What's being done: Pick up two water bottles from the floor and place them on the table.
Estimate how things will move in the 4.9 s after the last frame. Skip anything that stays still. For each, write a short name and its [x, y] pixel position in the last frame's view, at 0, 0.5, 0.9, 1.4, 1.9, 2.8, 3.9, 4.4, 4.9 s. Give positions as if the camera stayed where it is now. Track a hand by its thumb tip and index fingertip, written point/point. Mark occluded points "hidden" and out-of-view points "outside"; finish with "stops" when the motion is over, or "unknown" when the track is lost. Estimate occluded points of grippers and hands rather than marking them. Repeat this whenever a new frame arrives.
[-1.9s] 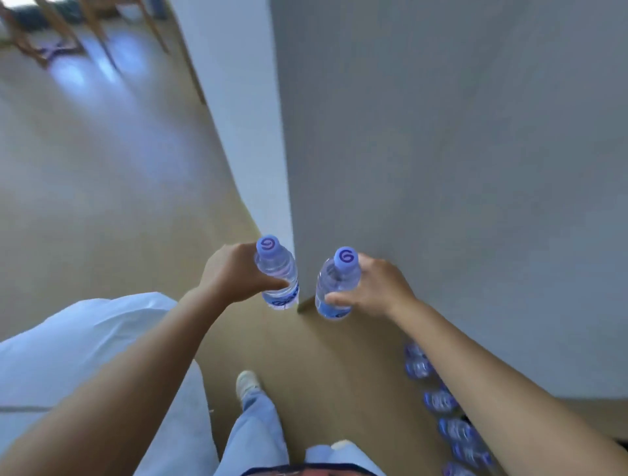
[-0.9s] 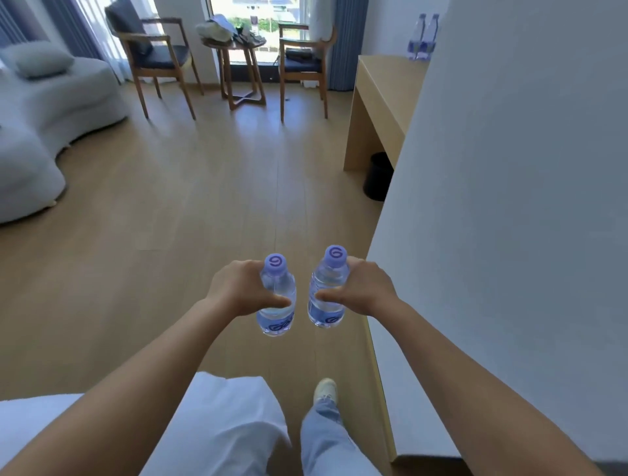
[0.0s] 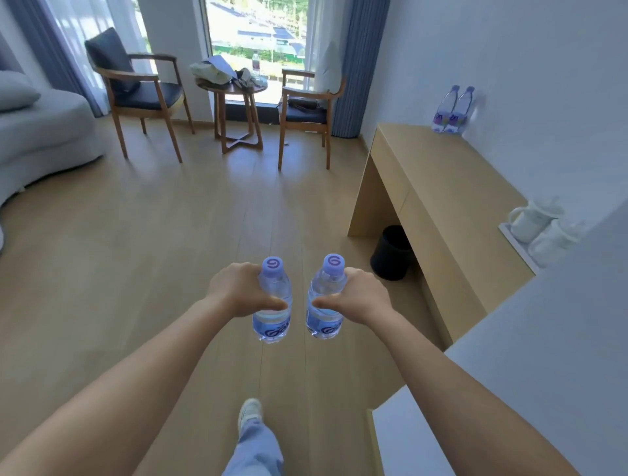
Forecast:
clear water bottle with blue cap: [272, 300] [276, 181] [300, 156] [355, 116] [379, 100] [417, 107] stops
clear water bottle with blue cap: [327, 297] [314, 197] [330, 168] [377, 130] [397, 112] [435, 123] stops
left hand: [283, 303]/[259, 293] [286, 192]/[270, 181] [308, 165]/[294, 157] [361, 126]/[348, 119] [383, 107]/[375, 103] [417, 113]/[419, 112] [401, 129]/[417, 123] stops
right hand: [314, 298]/[332, 289] [304, 197]/[321, 199] [323, 167]/[336, 172] [371, 128]/[379, 133] [392, 111]/[399, 117] [431, 118]/[441, 126] [415, 107]/[429, 99] [415, 106]/[430, 104] [415, 109]/[429, 106]

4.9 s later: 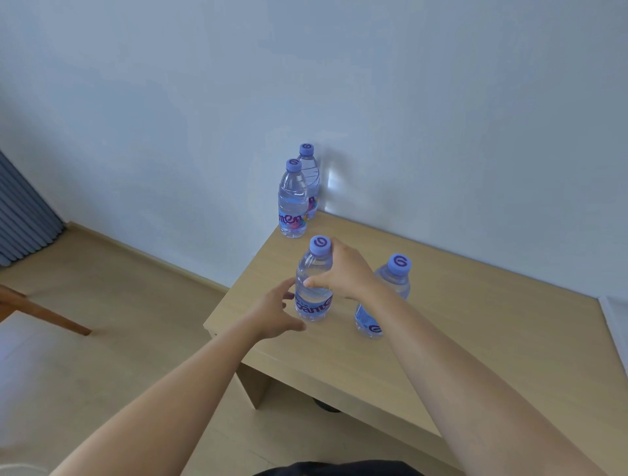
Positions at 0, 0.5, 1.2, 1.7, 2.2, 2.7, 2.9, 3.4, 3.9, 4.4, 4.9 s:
clear water bottle with blue cap: [315, 280] [314, 276] [274, 223] [275, 216] stops
clear water bottle with blue cap: [386, 293] [386, 293] [386, 293] [386, 293] [386, 293] [386, 293] [386, 293] [384, 295] [382, 291] [354, 271] [319, 257]
left hand: [307, 326]/[296, 276] [306, 322]/[295, 273] [265, 269]/[263, 246] [266, 256]/[270, 239] [271, 250]/[272, 240] [289, 274]/[289, 262] [323, 306]/[324, 276] [366, 335]/[367, 300] [366, 332]/[365, 301] [341, 323]/[340, 296] [298, 305]/[313, 288]
right hand: [303, 281]/[313, 248] [299, 272]/[316, 247] [264, 216]/[275, 205] [264, 210]/[274, 198] [264, 213]/[274, 197] [291, 215]/[312, 208] [330, 217]/[348, 211] [374, 291]/[395, 274] [369, 292]/[387, 266] [342, 250]/[367, 254] [323, 239]/[332, 225]

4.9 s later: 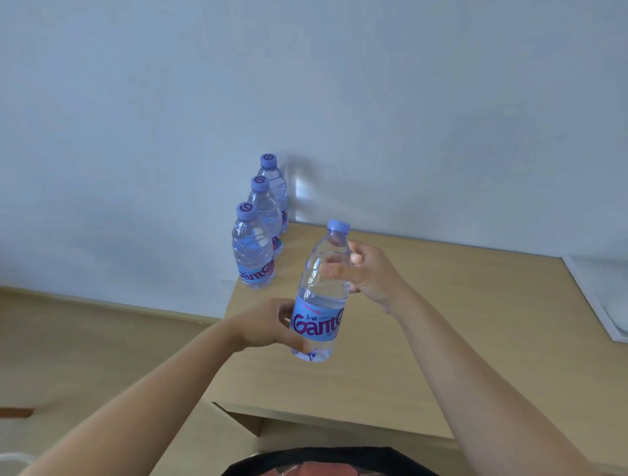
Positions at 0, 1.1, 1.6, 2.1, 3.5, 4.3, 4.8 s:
clear water bottle with blue cap: [322, 292] [225, 285] [227, 277] [228, 275] [238, 289] hidden hidden
left hand: [308, 352]/[315, 322] [244, 331]/[235, 304] [249, 324]/[240, 296] [252, 320]/[239, 294] [389, 425]/[368, 380] outside outside
right hand: [320, 269]/[325, 250] [214, 289]/[226, 254] [215, 284]/[223, 248] [220, 284]/[226, 242] [428, 434]/[427, 404] outside outside

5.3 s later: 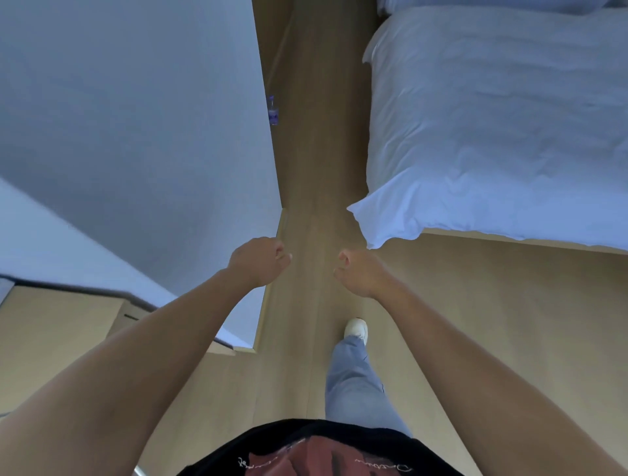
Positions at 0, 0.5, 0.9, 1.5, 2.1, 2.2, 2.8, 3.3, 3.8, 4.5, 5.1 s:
left hand: [288, 250]/[279, 251] [331, 159]/[323, 163] [333, 123]/[326, 129] [306, 64]/[303, 71] [295, 41]/[291, 47] [295, 37]/[291, 45] [284, 30]/[279, 37] [277, 38]/[271, 45] [273, 84]/[265, 89] [264, 110]/[258, 111] [267, 109]/[260, 110]
right hand: [338, 268]/[338, 260] [381, 171]/[380, 172] [374, 133]/[372, 132] [334, 67]/[332, 71] [322, 33]/[322, 38] [322, 27]/[322, 32] [306, 17]/[306, 23] [291, 29]/[291, 35] [287, 77]/[283, 78] [281, 104]/[276, 100] [274, 110]/[268, 106]

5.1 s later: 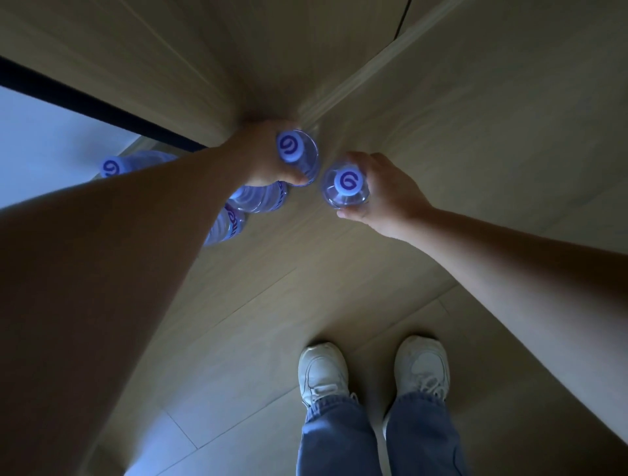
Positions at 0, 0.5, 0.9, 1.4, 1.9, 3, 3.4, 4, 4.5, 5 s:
clear water bottle with blue cap: [296, 155] [321, 177] [252, 367] hidden hidden hidden hidden hidden hidden hidden
clear water bottle with blue cap: [346, 185] [395, 216] [406, 332] hidden hidden hidden hidden hidden hidden hidden
left hand: [309, 187]/[300, 143] [331, 212]/[317, 158] [295, 465]/[257, 361] unknown
right hand: [335, 213]/[341, 159] [382, 237]/[391, 185] [386, 421]/[385, 284] unknown

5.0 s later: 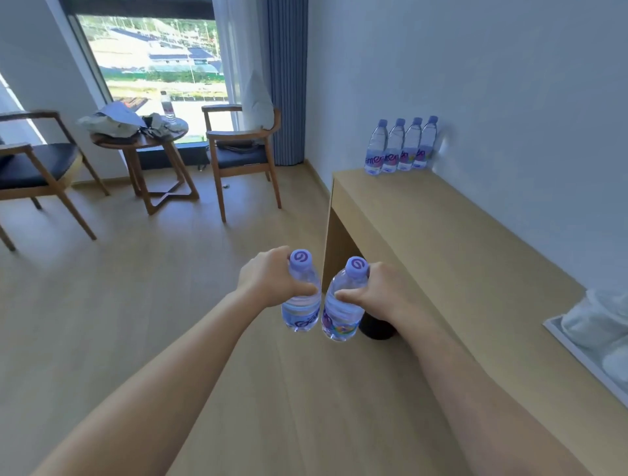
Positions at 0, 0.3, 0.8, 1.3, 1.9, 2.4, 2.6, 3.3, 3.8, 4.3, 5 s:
clear water bottle with blue cap: [301, 291] [320, 234] [349, 182] [387, 173] [417, 163] [417, 169] [417, 172] [415, 174] [420, 138] [418, 134] [428, 131]
clear water bottle with blue cap: [345, 299] [358, 250] [371, 189] [408, 180] [437, 176] [433, 167] [429, 161] stops
left hand: [315, 287]/[293, 274] [333, 230]/[316, 221] [357, 181]/[351, 172] [396, 173]/[390, 165] [425, 163]/[421, 158] [419, 170]/[425, 163] [410, 178]/[418, 169] [396, 190]/[412, 185] [399, 170]/[409, 162] [390, 157]/[406, 160] [407, 160]/[417, 156]
right hand: [340, 292]/[361, 292] [354, 246]/[375, 247] [372, 189]/[387, 191] [412, 180]/[422, 182] [441, 176]/[450, 180] [428, 174]/[432, 176] [413, 159]/[422, 165] [409, 158]/[420, 154] [416, 115]/[433, 116] [418, 121]/[429, 119] [424, 118]/[433, 109]

